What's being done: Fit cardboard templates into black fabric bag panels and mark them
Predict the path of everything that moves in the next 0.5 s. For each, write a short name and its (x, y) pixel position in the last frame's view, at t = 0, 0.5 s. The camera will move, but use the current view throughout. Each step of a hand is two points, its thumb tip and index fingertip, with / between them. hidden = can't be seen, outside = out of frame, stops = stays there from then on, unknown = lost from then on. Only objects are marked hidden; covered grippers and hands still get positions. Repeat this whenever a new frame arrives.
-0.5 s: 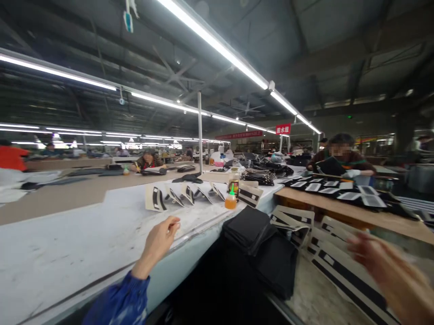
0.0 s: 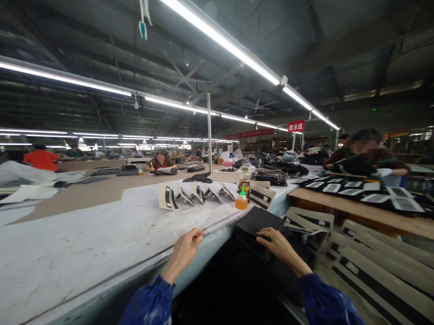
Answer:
black fabric bag panel: (260, 222) (255, 233)
left hand: (205, 235)/(205, 237) (230, 238)/(234, 233)
right hand: (257, 234)/(258, 230) (291, 234)/(281, 242)

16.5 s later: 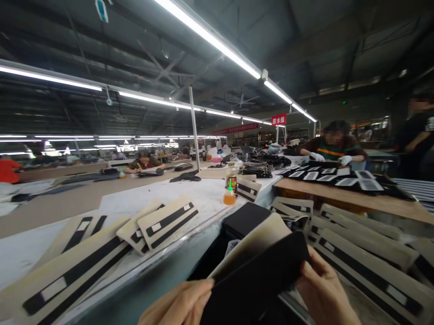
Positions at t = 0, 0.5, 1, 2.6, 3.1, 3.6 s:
black fabric bag panel: (261, 280) (269, 298) (250, 296) (251, 291) (270, 292) (281, 292)
beige cardboard template: (254, 244) (256, 266) (251, 256) (255, 250) (266, 256) (271, 255)
right hand: (299, 255)/(292, 255) (290, 260)/(293, 271) (284, 247)/(291, 258) (283, 246)/(296, 261) (285, 248)/(293, 256) (286, 254)/(295, 258)

